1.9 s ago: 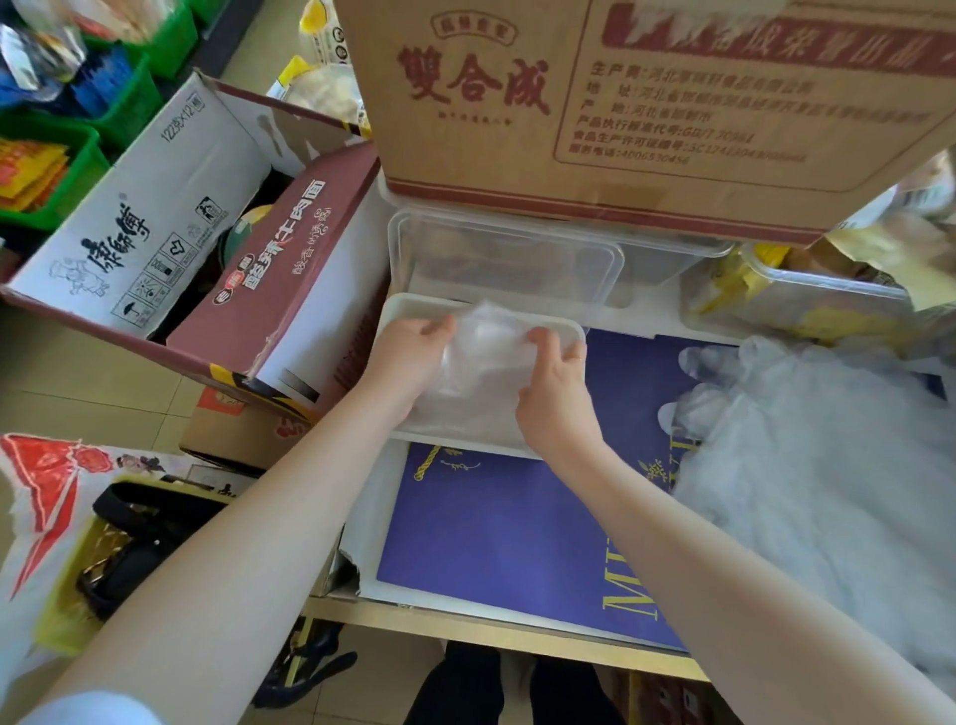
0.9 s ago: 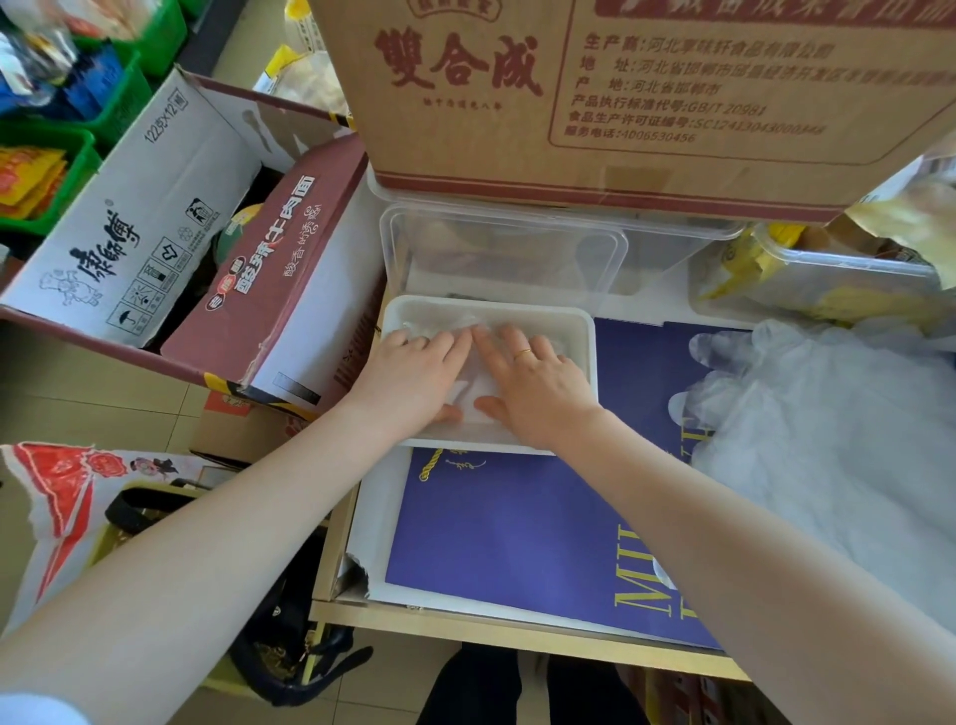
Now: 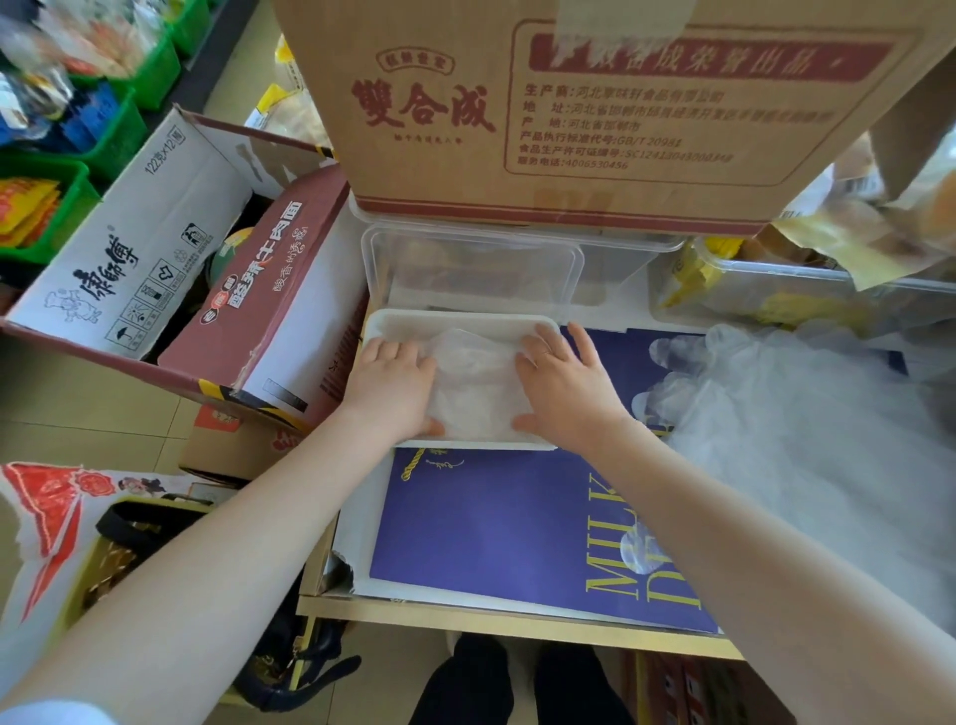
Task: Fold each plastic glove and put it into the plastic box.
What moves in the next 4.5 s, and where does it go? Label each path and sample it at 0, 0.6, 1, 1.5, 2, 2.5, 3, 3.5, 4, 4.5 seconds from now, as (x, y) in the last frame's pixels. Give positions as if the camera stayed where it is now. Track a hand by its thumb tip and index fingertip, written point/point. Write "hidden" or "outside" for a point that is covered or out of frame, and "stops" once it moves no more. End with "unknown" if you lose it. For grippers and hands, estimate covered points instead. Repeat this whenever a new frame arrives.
clear plastic glove: hidden hidden (862, 511) outside (815, 522) (776, 498) (819, 546) (704, 553) (837, 583) (817, 575)
clear plastic glove: hidden hidden hidden hidden hidden hidden hidden hidden outside (939, 574)
left hand: (448, 421)/(424, 358) (672, 479)/(666, 481) (811, 462)/(737, 385) (881, 544)/(875, 499) (788, 471)/(780, 472) (695, 422)/(700, 394) (785, 463)/(808, 456) (668, 468)/(685, 485) (864, 523)/(802, 526) (790, 468)/(813, 484)
right hand: (514, 413)/(525, 360) (762, 499)/(771, 479) (858, 493)/(822, 468) outside (932, 417)/(846, 449) (832, 427)/(866, 447) outside/(866, 480) (817, 481)/(807, 461) outside (923, 442)/(885, 451)

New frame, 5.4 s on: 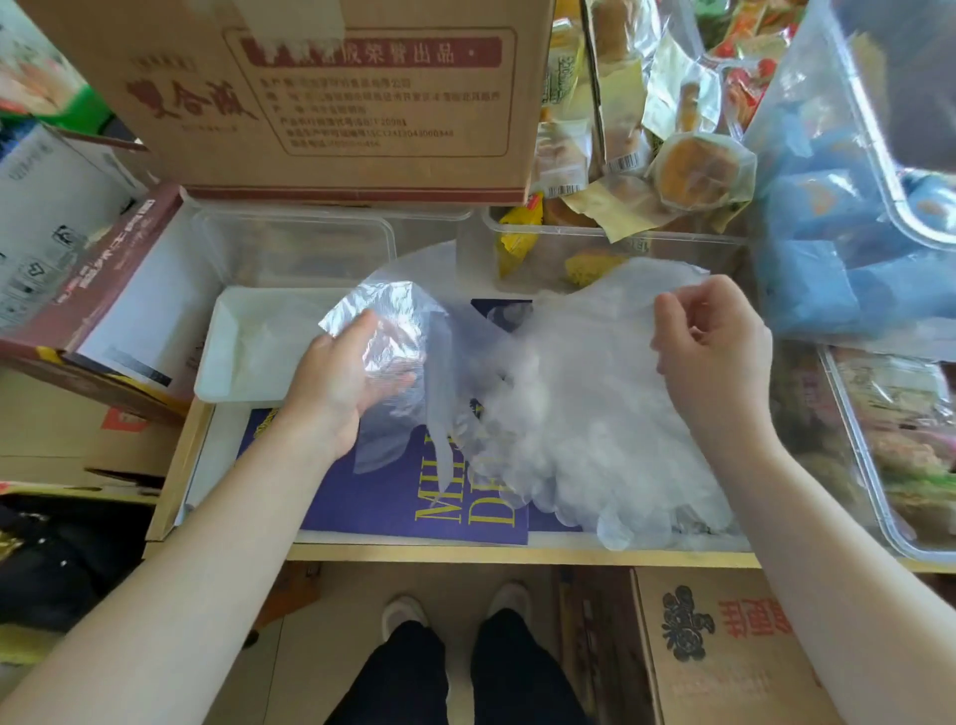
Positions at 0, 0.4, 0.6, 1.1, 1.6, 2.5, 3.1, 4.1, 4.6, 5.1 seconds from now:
clear plastic glove: (411, 359) (464, 411) (436, 423) (399, 470) (390, 466) (490, 413) (514, 415) (524, 400) (531, 392) (535, 374)
left hand: (388, 320)/(408, 336) (444, 342)/(489, 369) (436, 378)/(470, 370) (424, 398)/(457, 411) (422, 401)/(449, 420) (434, 423)/(440, 419) (484, 359)/(489, 373) (478, 349)/(490, 351) (472, 355)/(480, 367) (463, 373)/(465, 371)
right hand: (666, 295)/(668, 317) (431, 390)/(445, 403) (417, 402)/(407, 392) (428, 400)/(441, 399) (426, 406)/(442, 347) (519, 340)/(531, 363) (526, 326)/(538, 352) (557, 356)/(556, 369) (588, 307)/(581, 346) (586, 305)/(592, 318)

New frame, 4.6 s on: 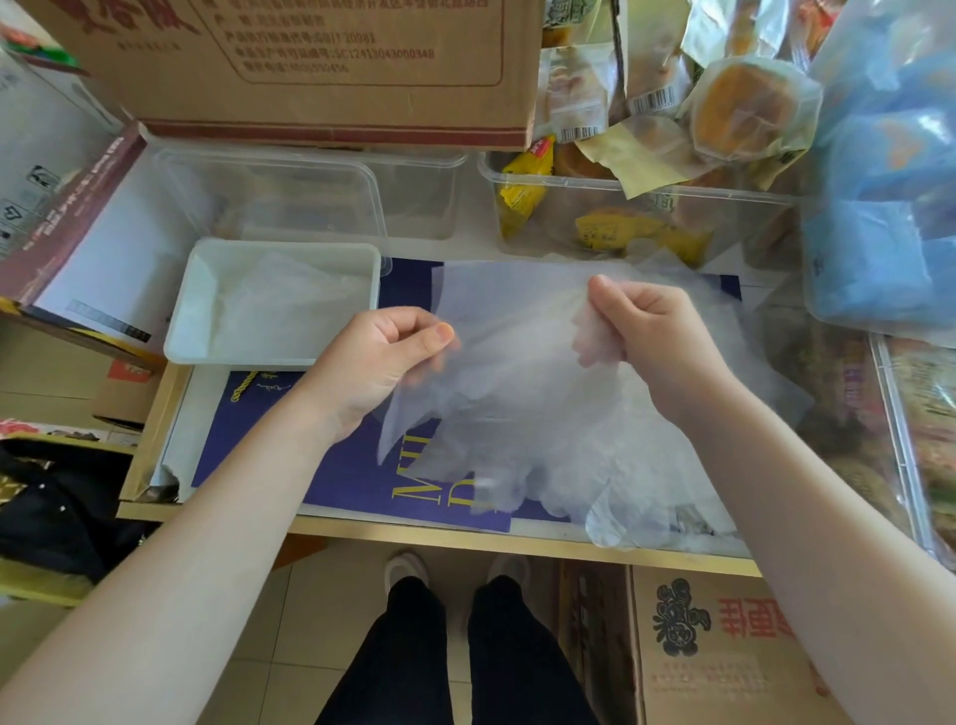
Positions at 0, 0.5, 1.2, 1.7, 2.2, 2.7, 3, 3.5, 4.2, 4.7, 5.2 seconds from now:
clear plastic glove: (515, 374) (522, 353) (527, 335) (514, 331) (454, 397) (523, 461) (540, 453) (551, 431) (475, 387) (341, 320) (303, 303)
clear plastic glove: hidden hidden hidden hidden hidden (647, 357) (644, 312) (648, 339) (671, 458) hidden hidden
left hand: (451, 327)/(458, 343) (439, 348)/(442, 346) (414, 346)/(424, 347) (471, 311)/(477, 308) (416, 325)/(432, 344) (537, 390)/(547, 398) (581, 361)/(601, 354) (536, 344)/(535, 369) (559, 272)/(525, 294) (289, 188)/(287, 210) (253, 185)/(240, 218)
right hand: (590, 277)/(577, 322) (589, 274)/(593, 290) (608, 263)/(611, 271) (572, 267)/(594, 287) (626, 384)/(636, 371) (654, 322)/(654, 336) (622, 304)/(619, 309) (646, 309)/(663, 326) (531, 289)/(535, 324) (518, 262)/(508, 215) (451, 276)/(512, 199)

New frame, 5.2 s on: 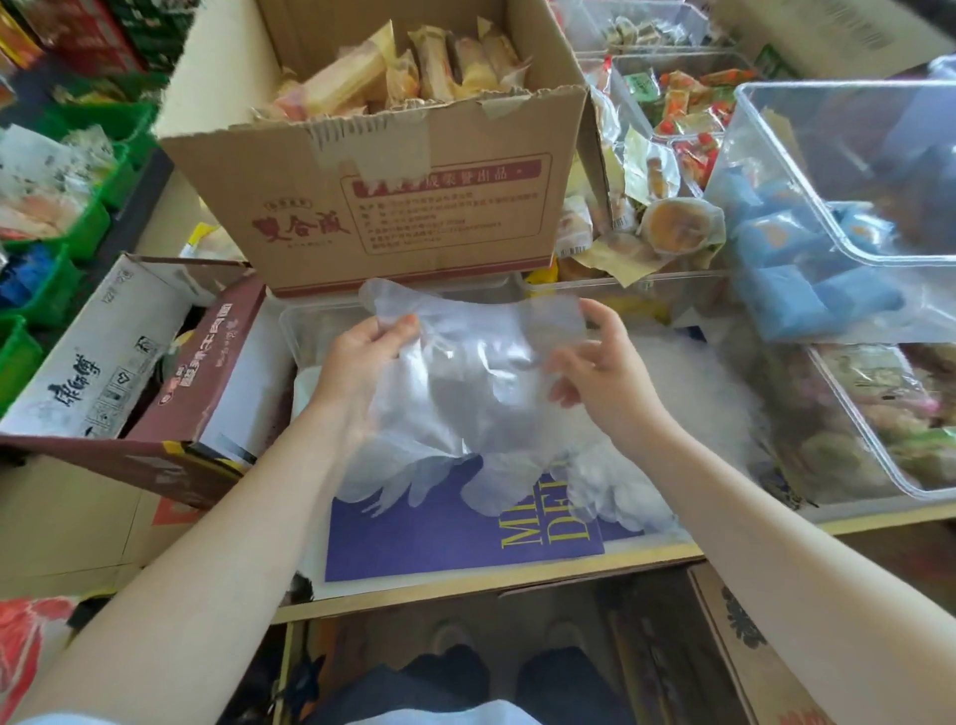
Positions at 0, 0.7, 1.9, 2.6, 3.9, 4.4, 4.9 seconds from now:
clear plastic glove: (456, 389) (407, 435) (484, 432) (544, 431) (572, 467) (562, 490) (622, 430)
left hand: (417, 318)/(423, 338) (389, 347)/(399, 359) (442, 322)/(493, 385) (473, 457)/(454, 464) (556, 405)/(568, 420) (551, 429)/(557, 438) (597, 373)/(606, 386)
right hand: (554, 352)/(578, 300) (527, 373)/(538, 382) (506, 358)/(524, 337) (551, 367)/(571, 382) (662, 414)/(659, 418) (620, 419)/(629, 416) (639, 399)/(636, 354)

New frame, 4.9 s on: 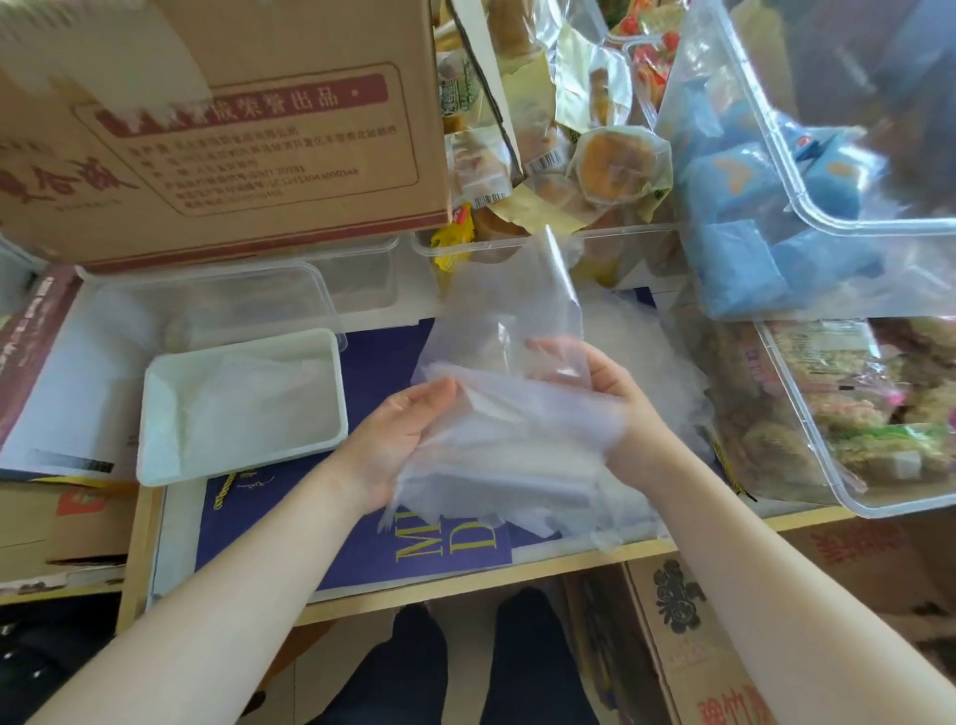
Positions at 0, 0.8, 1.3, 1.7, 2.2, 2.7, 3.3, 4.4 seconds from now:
clear plastic glove: (500, 456) (410, 476) (345, 434) (355, 348) (446, 417) (440, 411) (469, 402) (495, 401)
clear plastic glove: (508, 321) (487, 387) (520, 382) (536, 396) hidden hidden hidden hidden
left hand: (468, 384)/(491, 394) (410, 393)/(422, 411) (319, 325)/(321, 360) (327, 264)/(336, 292) (416, 303)/(434, 300) (415, 335)/(428, 359) (395, 385)/(391, 379) (399, 461)/(369, 494)
right hand: (533, 408)/(527, 354) (474, 354)/(470, 306) (593, 296)/(590, 315) (536, 325)/(562, 350) (516, 299)/(513, 311) (532, 292)/(528, 312) (582, 262)/(579, 276) (600, 262)/(596, 272)

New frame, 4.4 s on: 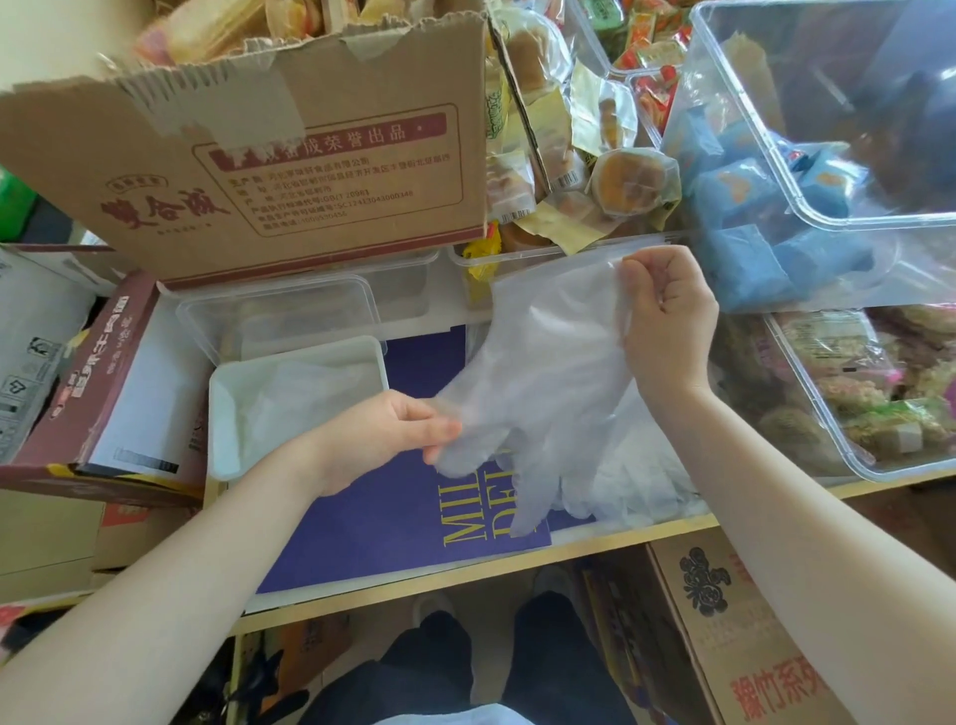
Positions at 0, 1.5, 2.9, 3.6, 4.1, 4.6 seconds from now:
clear plastic glove: (545, 381) (515, 420) (513, 452) (491, 447) (447, 454) (432, 462)
clear plastic glove: hidden hidden (615, 371) (542, 344) (537, 367) (553, 369)
left hand: (467, 434)/(438, 467) (481, 379)/(485, 395) (516, 387)/(520, 387) (516, 373)/(526, 376) (467, 393)/(502, 380) (450, 394)/(448, 403)
right hand: (629, 261)/(627, 269) (561, 369)/(552, 367) (633, 337)/(633, 353) (605, 380)/(584, 362) (556, 385)/(576, 380) (594, 339)/(604, 345)

